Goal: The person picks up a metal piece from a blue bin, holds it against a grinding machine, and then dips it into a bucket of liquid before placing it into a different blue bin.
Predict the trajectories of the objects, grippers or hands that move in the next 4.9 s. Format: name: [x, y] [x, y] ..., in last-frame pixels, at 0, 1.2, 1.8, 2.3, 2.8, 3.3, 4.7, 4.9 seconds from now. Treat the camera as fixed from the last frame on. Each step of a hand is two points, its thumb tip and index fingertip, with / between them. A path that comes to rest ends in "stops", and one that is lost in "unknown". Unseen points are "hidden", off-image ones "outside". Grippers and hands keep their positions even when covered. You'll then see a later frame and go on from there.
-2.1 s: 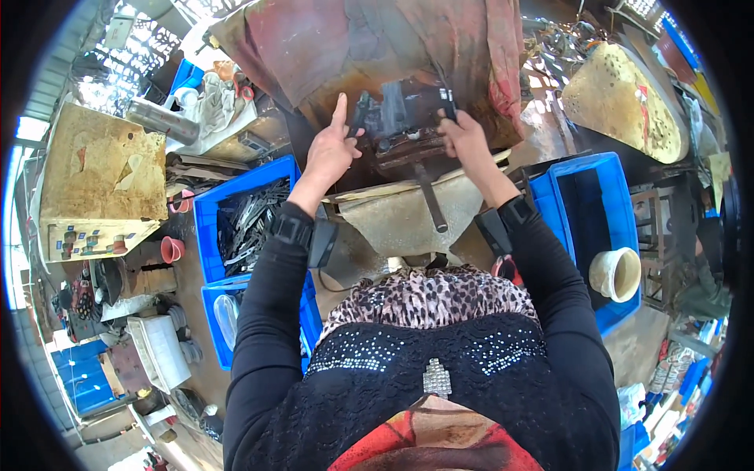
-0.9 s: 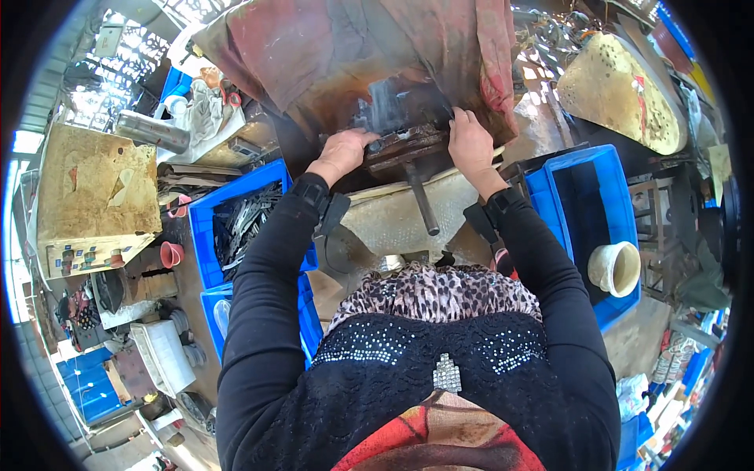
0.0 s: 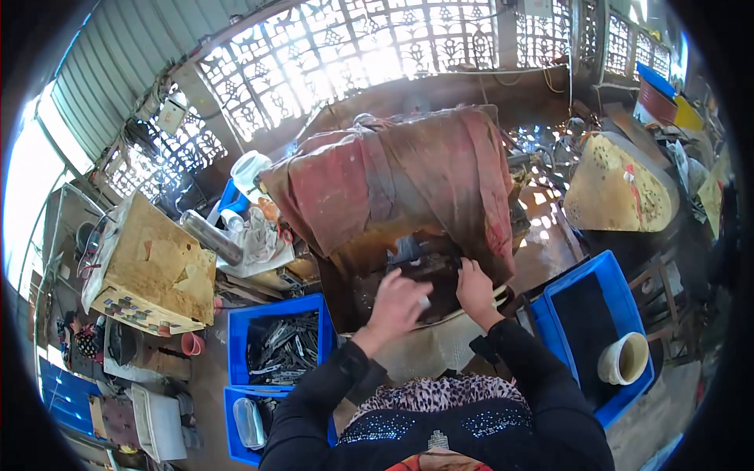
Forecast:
bundle of dark metal blades: [462, 263] [463, 260] [472, 254] [474, 252] [478, 254] hidden [473, 267] [469, 265]
hinged metal clamp with lever handle: [419, 283] [402, 229] stops
left hand: [424, 307]/[428, 293] [277, 326]/[277, 322] [280, 416]/[280, 415] [307, 403]/[306, 405] [315, 399]/[309, 403] [290, 413]/[288, 413] [310, 347]/[305, 351] [306, 345]/[301, 351]
right hand: [460, 273]/[463, 261] [462, 269]/[466, 258] [470, 260]/[473, 250] [472, 260]/[475, 250] [477, 260]/[480, 250] unknown

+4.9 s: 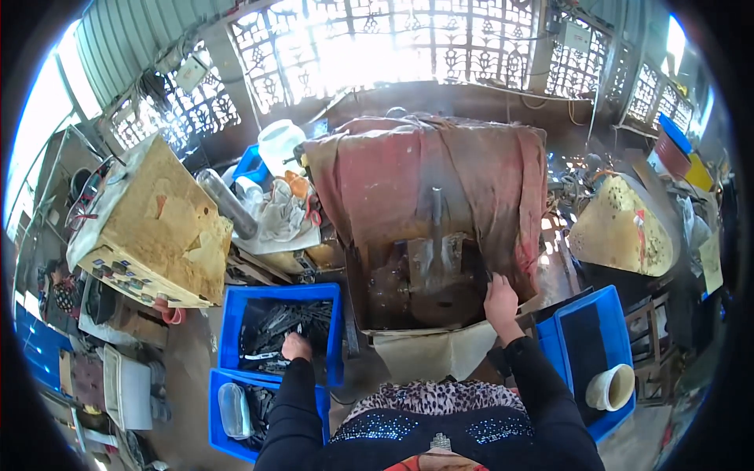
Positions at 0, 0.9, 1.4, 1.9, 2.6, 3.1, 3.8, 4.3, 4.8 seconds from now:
bundle of dark metal blades: [490, 277] [458, 267] [462, 262] [475, 255] [458, 261] [459, 201] [420, 183] [419, 255] [415, 233]
flat dark metal blade: hidden [372, 296] [420, 273] [433, 253] [392, 265] [395, 273] [394, 276] [398, 280] [389, 279]
flat dark metal blade: [297, 331] [330, 296] [378, 261] [405, 267] [383, 265] [386, 276] [383, 280] stops
left hand: [305, 335]/[298, 340] [345, 297]/[347, 304] [387, 274]/[389, 274] [409, 277]/[413, 271] [397, 276]/[401, 274] [389, 290]/[384, 270] [390, 297]/[401, 279] [397, 295]/[398, 275] [389, 294]/[392, 290]
right hand: [491, 285]/[494, 276] [449, 279]/[453, 275] [450, 272]/[455, 279] [460, 264]/[461, 269] [451, 280]/[441, 271] [447, 211]/[447, 206] [421, 189]/[433, 189] [409, 262]/[414, 259] [409, 237]/[415, 229]

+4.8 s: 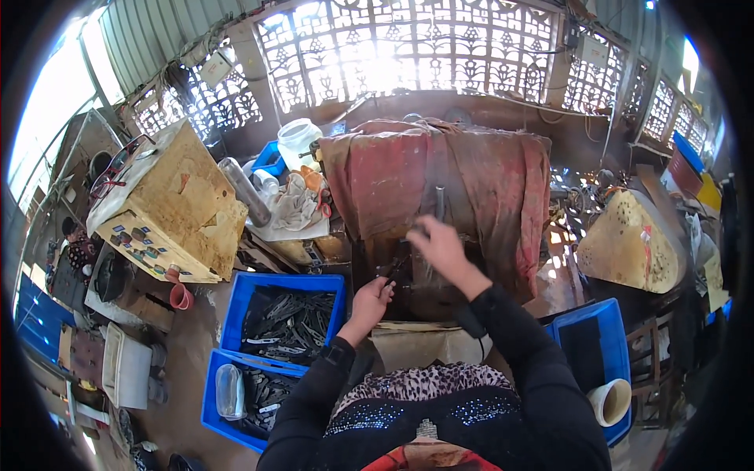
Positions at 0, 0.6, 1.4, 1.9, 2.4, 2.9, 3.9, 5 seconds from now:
bundle of dark metal blades: [419, 230] [424, 168] [421, 172] [431, 191] [432, 357] [447, 338] [451, 281] [498, 307]
hinged metal clamp with lever handle: [441, 224] [436, 227] [438, 227] [440, 242] [450, 312] [457, 316] stops
flat dark metal blade: hidden hidden hidden hidden hidden [420, 286] [435, 285] hidden
flat dark metal blade: [392, 273] [397, 272] [386, 271] [376, 285] [412, 272] hidden hidden [426, 276]
flat dark metal blade: [383, 274] [385, 277] [381, 280] [370, 287] [387, 275] [386, 273] hidden hidden
left hand: [392, 288]/[395, 285] [391, 292]/[385, 293] [381, 291]/[386, 287] [376, 287]/[372, 270] [399, 286]/[409, 279] [409, 286]/[408, 287] [420, 306]/[426, 292] [409, 284]/[422, 279]
right hand: [413, 233]/[420, 226] [423, 172]/[433, 171] [421, 177]/[430, 174] [427, 198]/[437, 199] [437, 350]/[442, 349] [439, 341]/[445, 340] [444, 280]/[441, 283] [487, 304]/[485, 307]

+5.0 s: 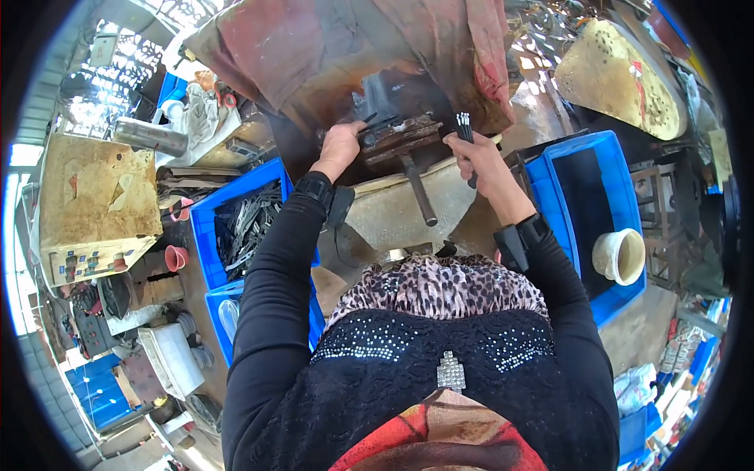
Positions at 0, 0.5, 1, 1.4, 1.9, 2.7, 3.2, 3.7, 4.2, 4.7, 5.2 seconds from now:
bundle of dark metal blades: [467, 140] [461, 140] [475, 110] [472, 108] [462, 106] [455, 113] [438, 117] [435, 119] [431, 119] [434, 120] [441, 117]
hinged metal clamp with lever handle: [408, 162] [408, 162] [405, 157] [399, 145] [369, 74] [363, 66] stops
flat dark metal blade: [364, 122] [365, 127] [384, 122] [384, 122] hidden hidden hidden hidden hidden hidden hidden
flat dark metal blade: hidden hidden hidden [423, 158] [327, 18] [347, 118] [351, 126] [345, 129] [339, 131] [343, 132] [348, 132]
left hand: [354, 137]/[367, 127] [352, 140]/[366, 131] [408, 197]/[417, 162] [416, 186]/[427, 168] [356, 42]/[342, 23] [350, 148]/[358, 127] [348, 154]/[357, 138] unknown
right hand: [450, 139]/[450, 143] [447, 142]/[449, 146] [459, 110]/[461, 112] [457, 106]/[458, 109] [448, 111]/[451, 115] [449, 113]/[453, 116] [436, 123]/[442, 123] [432, 126]/[439, 124] [430, 127]/[437, 126] [432, 125]/[439, 125] [438, 122]/[445, 122]

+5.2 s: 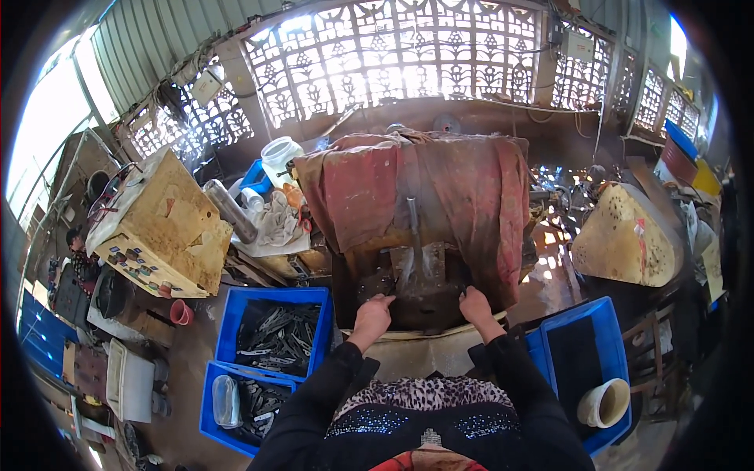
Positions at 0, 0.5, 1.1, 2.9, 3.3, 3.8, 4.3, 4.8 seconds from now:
bundle of dark metal blades: [464, 292] [465, 294] [466, 294] hidden [465, 294] [471, 294] [463, 268] [412, 189]

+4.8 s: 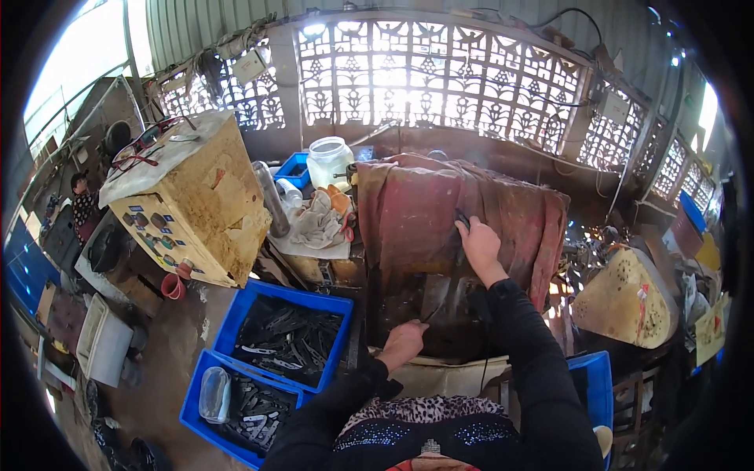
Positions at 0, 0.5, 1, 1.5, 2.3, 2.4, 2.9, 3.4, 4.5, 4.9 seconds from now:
bundle of dark metal blades: [463, 220] [457, 222] [456, 222] [455, 221] [461, 231] [472, 260] [460, 374] [452, 391] [485, 323] [488, 327]
hinged metal clamp with lever handle: [456, 268] [456, 269] [455, 270] [455, 269] [460, 278] [461, 285] [457, 342] [458, 346] [458, 354] [458, 354]
flat dark metal blade: hidden hidden hidden hidden hidden hidden hidden [436, 316] [467, 318] hidden
flat dark metal blade: [429, 317] [429, 320] [428, 320] [428, 320] [422, 312] [417, 302] [421, 295] hidden hidden [458, 319]
left hand: [417, 337]/[426, 327] [419, 341]/[428, 331] [417, 341]/[427, 331] [416, 341]/[426, 333] [415, 330]/[425, 322] [412, 323]/[420, 314] [412, 310]/[419, 304] [411, 318]/[412, 319] [451, 324]/[449, 322] [444, 329]/[455, 319]
right hand: [458, 223]/[472, 225] [454, 228]/[468, 231] [454, 228]/[467, 231] [454, 228]/[467, 230] [458, 239]/[470, 239] [464, 265]/[475, 263] [459, 380]/[465, 368] [454, 399]/[459, 388] [478, 318]/[476, 311] [485, 325]/[481, 315]

